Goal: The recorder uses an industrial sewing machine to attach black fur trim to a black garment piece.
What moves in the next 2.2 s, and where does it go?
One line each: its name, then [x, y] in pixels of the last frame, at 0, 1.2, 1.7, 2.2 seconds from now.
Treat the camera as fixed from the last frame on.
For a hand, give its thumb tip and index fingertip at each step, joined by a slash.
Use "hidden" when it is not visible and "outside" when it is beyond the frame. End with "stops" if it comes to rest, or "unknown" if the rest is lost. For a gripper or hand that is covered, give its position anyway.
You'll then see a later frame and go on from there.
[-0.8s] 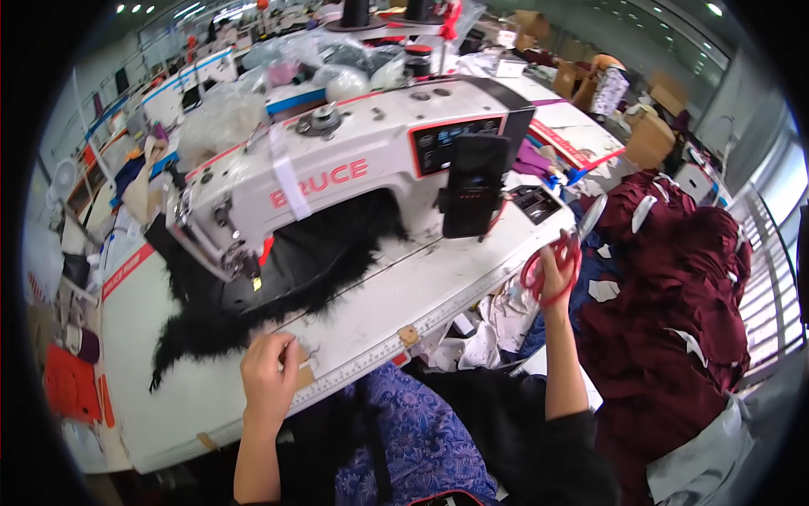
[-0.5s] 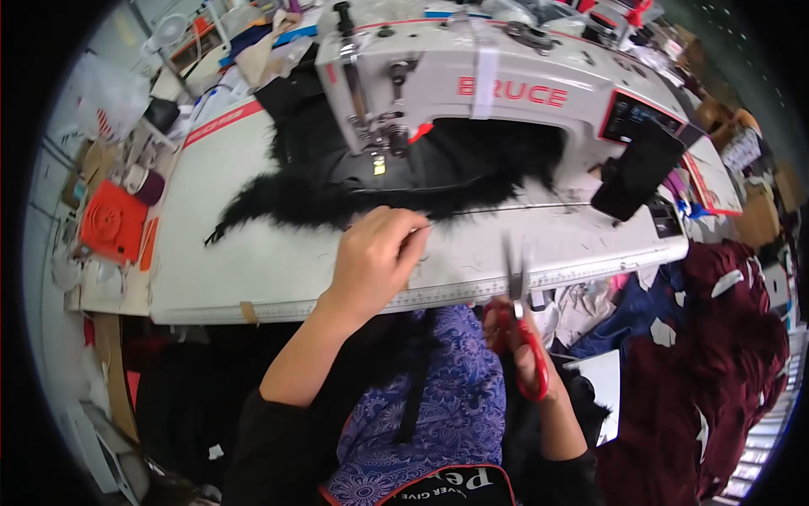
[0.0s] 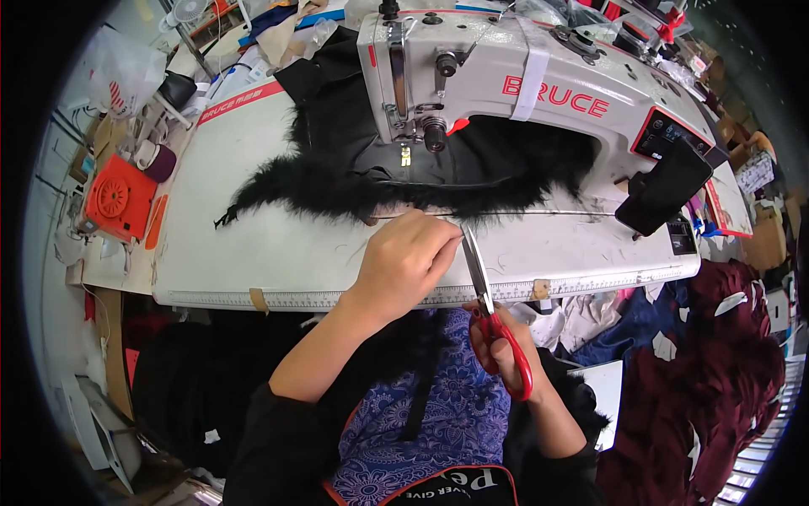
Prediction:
red-handled scissors: [490, 319] [681, 249] [666, 245] [666, 245]
left hand: [451, 238]/[453, 236] [372, 187]/[370, 189] [399, 157]/[390, 157] [416, 161]/[412, 167]
right hand: [498, 347]/[469, 305] [681, 242]/[684, 238] [483, 205]/[469, 187] [451, 174]/[447, 162]

